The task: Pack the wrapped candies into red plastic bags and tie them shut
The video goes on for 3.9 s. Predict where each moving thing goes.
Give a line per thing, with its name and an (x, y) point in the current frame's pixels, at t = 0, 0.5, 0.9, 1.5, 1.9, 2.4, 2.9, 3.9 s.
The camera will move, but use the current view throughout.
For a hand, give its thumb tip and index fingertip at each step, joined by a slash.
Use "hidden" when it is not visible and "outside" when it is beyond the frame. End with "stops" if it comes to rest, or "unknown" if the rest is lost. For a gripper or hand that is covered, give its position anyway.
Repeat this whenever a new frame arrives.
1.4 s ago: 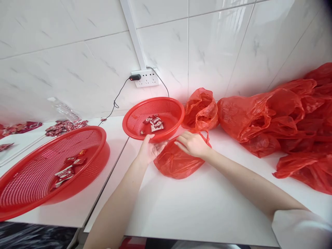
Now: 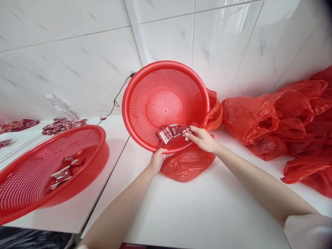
small red plastic colander: (166, 107) (181, 98) (176, 108) (165, 108) (162, 107) (178, 97) (172, 105) (166, 105)
dark candy packet with white emblem: (187, 132) (202, 168) stops
dark red candy packet with white lettering: (175, 130) (183, 130) (184, 134) (187, 141) (188, 161) stops
red and white candy packet: (165, 135) (165, 135) (176, 144) (169, 140) (169, 140) (176, 145) (184, 139) (187, 136)
left hand: (167, 149)/(174, 146) (174, 154)/(179, 147) (171, 152)/(177, 146) (165, 147)/(171, 143) (164, 146)/(169, 141) (171, 153)/(176, 146) (167, 150)/(173, 145) (166, 149)/(172, 142)
right hand: (186, 135)/(186, 137) (184, 143)/(180, 128) (191, 154)/(181, 144) (188, 144)/(185, 144) (195, 121)/(184, 133) (179, 162)/(171, 135) (182, 137)/(182, 138) (185, 139)/(189, 137)

